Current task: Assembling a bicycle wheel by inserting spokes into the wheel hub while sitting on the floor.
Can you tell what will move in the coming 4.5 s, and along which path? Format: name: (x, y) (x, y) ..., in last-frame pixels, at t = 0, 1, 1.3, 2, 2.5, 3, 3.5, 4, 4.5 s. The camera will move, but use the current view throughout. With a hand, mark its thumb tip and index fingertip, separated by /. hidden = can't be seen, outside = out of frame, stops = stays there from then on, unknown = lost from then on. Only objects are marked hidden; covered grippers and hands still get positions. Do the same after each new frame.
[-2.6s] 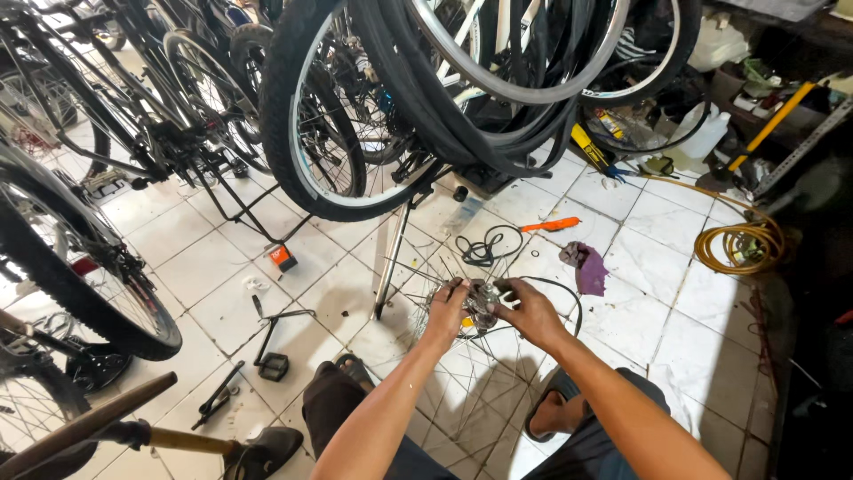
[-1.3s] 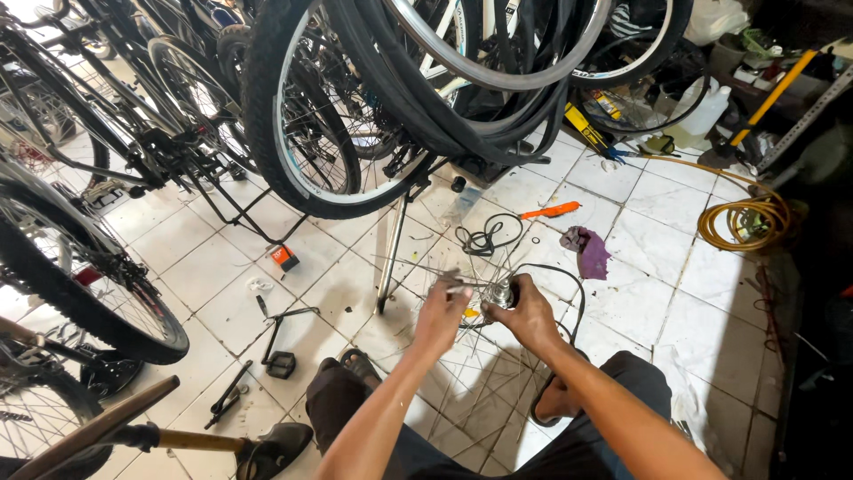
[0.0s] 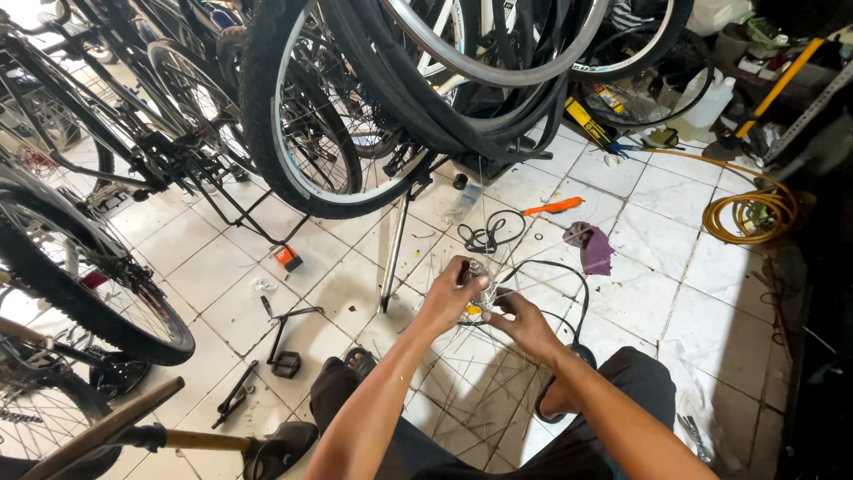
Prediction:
silver wheel hub: (473, 280) (467, 283) (471, 292) (473, 283) (475, 299) (474, 290) (475, 291) (481, 288) (472, 278)
thin metal spoke: hidden hidden hidden hidden hidden hidden (507, 259) (511, 250) (493, 284)
left hand: (488, 281)/(480, 270) (480, 284)/(477, 272) (482, 292)/(475, 284) (476, 283)/(475, 273) (481, 304)/(479, 290) (471, 293)/(473, 277) (476, 286)/(477, 270) (480, 290)/(480, 276) (472, 280)/(481, 265)
right hand: (479, 314)/(490, 294) (519, 249)/(519, 262) (501, 263)/(495, 262) (493, 278)/(493, 277) (509, 259)/(502, 261) (481, 277)/(482, 265) (505, 265)/(511, 257) (502, 249)/(493, 241) (508, 278)/(503, 263)

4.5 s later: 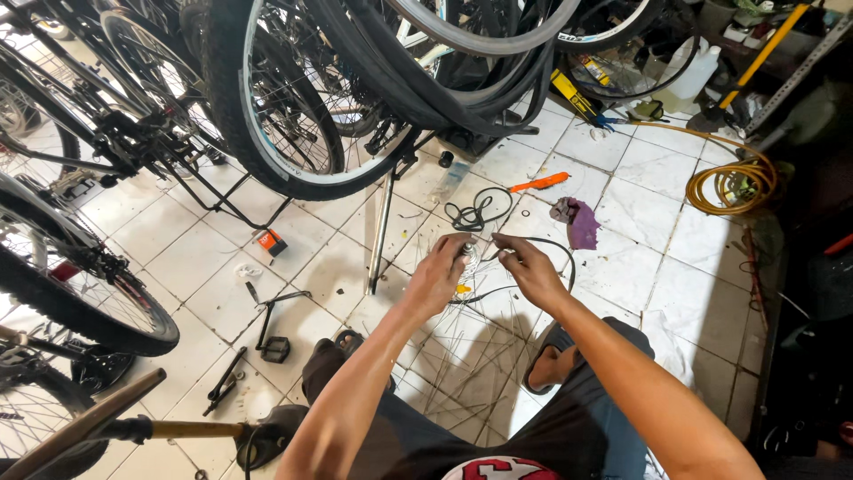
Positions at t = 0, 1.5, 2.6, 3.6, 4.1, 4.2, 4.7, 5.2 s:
silver wheel hub: (464, 253) (451, 267) (449, 264) (454, 266) stops
left hand: (464, 256)/(473, 239) (446, 258)/(435, 259) (447, 255)/(439, 256) (437, 257)/(440, 264) (440, 254)/(442, 261) (440, 254)/(443, 262) (441, 253)/(445, 263) (428, 259)/(441, 257)
right hand: (500, 252)/(495, 238) (469, 271)/(469, 271) (476, 274)/(479, 276) (478, 266)/(475, 270) (481, 266)/(478, 270) (481, 266)/(478, 269) (482, 266)/(479, 270) (476, 272)/(474, 270)

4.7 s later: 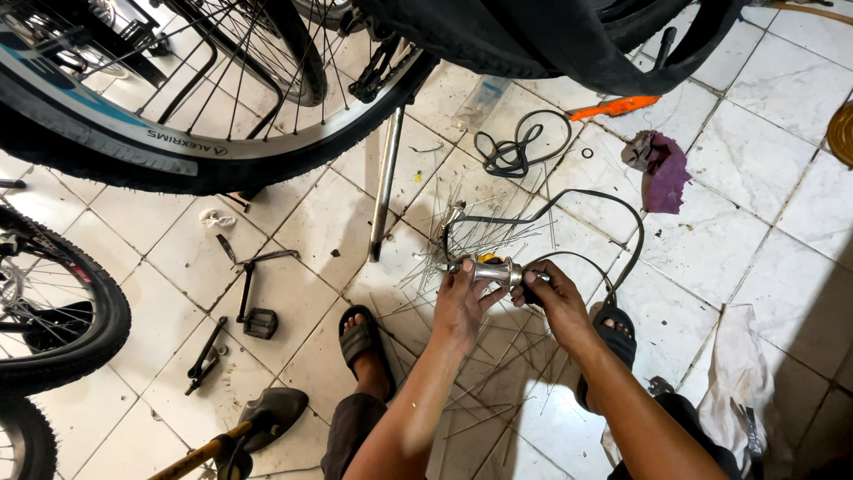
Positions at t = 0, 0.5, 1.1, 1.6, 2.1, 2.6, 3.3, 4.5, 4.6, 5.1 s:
silver wheel hub: (490, 272) (484, 279) (477, 286) (479, 281) (476, 277) (472, 280) (460, 288) (475, 265) stops
left hand: (470, 258)/(473, 262) (449, 263)/(468, 255) (441, 258)/(462, 270) (439, 259)/(467, 255) (470, 259)/(459, 251) (470, 262)/(462, 266) (469, 257)/(490, 276) (485, 269)/(483, 262) stops
right hand: (529, 273)/(522, 274) (520, 283)/(516, 275) (512, 290)/(506, 287) (518, 270)/(514, 312) (514, 285)/(509, 291) (504, 295)/(510, 289) (490, 300)/(486, 318) (503, 288)/(498, 293) (514, 281)/(496, 295) (511, 285)/(508, 292)

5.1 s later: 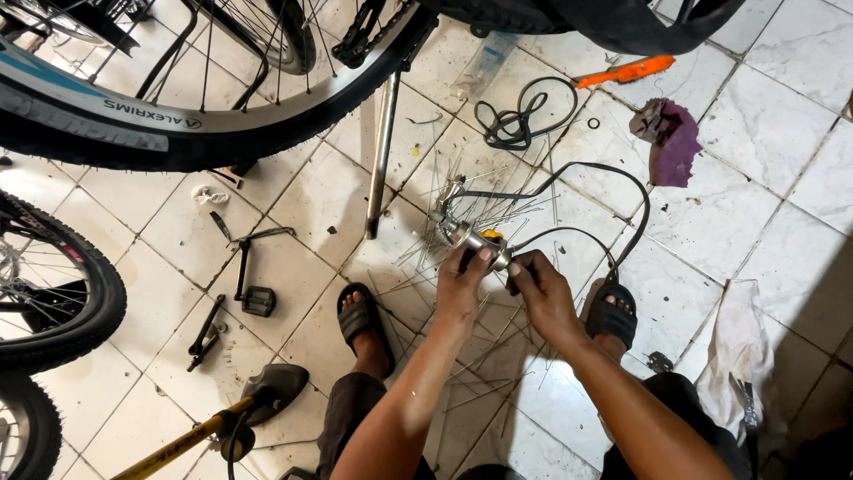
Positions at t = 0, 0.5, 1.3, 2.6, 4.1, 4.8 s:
right hand: (514, 265)/(511, 272) (501, 275)/(513, 257) (531, 251)/(511, 265) (504, 277)/(512, 269) (512, 269)/(496, 289) (519, 271)/(505, 294)

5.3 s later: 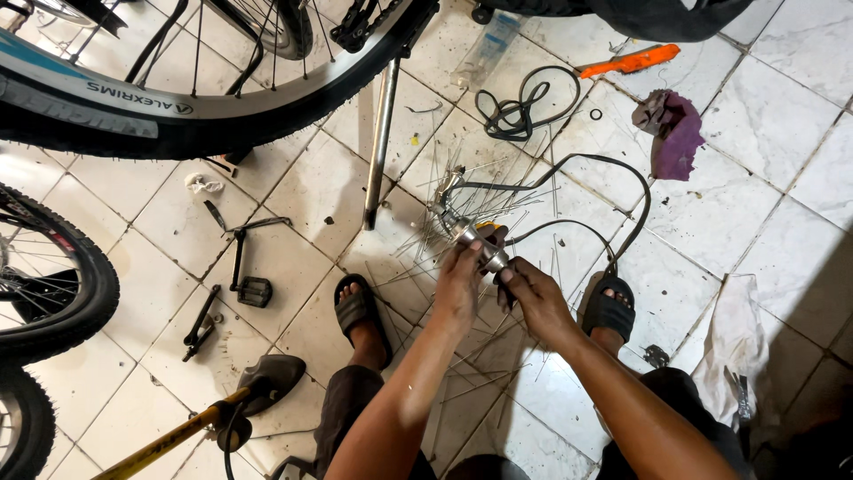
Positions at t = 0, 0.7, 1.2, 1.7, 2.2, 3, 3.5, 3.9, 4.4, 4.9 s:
silver wheel hub: (480, 247) (466, 249) (459, 243) (467, 248) (473, 246) (478, 260) (504, 220) (481, 248) (479, 243) (517, 250)
left hand: (483, 238)/(488, 235) (465, 232)/(468, 234) (453, 225)/(461, 227) (468, 223)/(469, 225) (477, 231)/(479, 229) (489, 235)/(492, 223) (464, 234)/(464, 229) (494, 237)/(491, 238) (501, 245)/(495, 246) (511, 268)/(498, 242)
right hand: (506, 270)/(499, 287) (484, 292)/(494, 268) (506, 269)/(496, 282) (494, 277)/(506, 265) (498, 271)/(499, 275) (492, 282)/(490, 299) (518, 252)/(512, 270) (500, 273)/(508, 270) (510, 266)/(507, 253) (528, 248)/(524, 233)

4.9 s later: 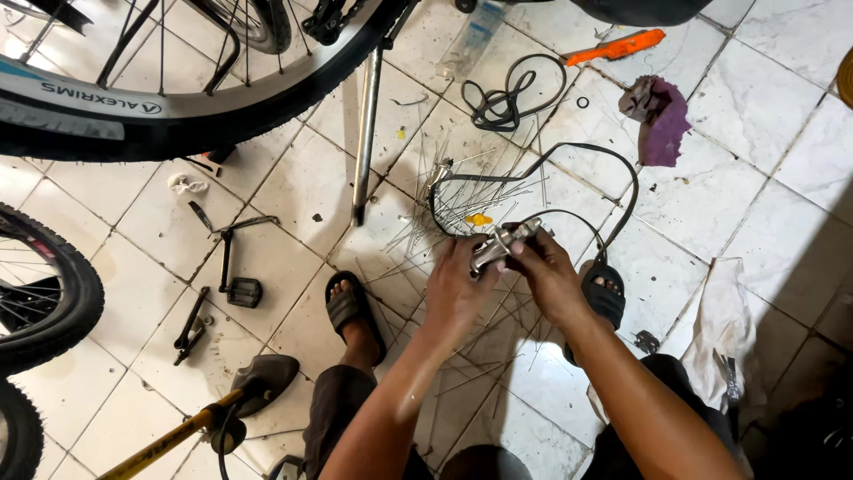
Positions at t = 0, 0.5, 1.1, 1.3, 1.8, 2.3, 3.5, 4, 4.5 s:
silver wheel hub: (501, 245) (514, 235) (528, 242) (524, 245) (525, 244) (597, 266) (581, 256) (550, 234) (550, 234)
left hand: (495, 264)/(481, 239) (484, 259)/(477, 260) (500, 274)/(492, 271) (494, 263)/(501, 290) (499, 267)/(506, 288) (517, 327)/(514, 312) (458, 389)/(456, 378) (485, 382)/(475, 374) outside/(578, 477)
right hand: (512, 243)/(507, 227) (546, 222)/(533, 223) (558, 224)/(544, 216) (553, 225)/(539, 218) (538, 236)/(538, 227) (591, 260)/(606, 236) (575, 267)/(584, 245) (696, 317)/(686, 306) (833, 337)/(809, 334)

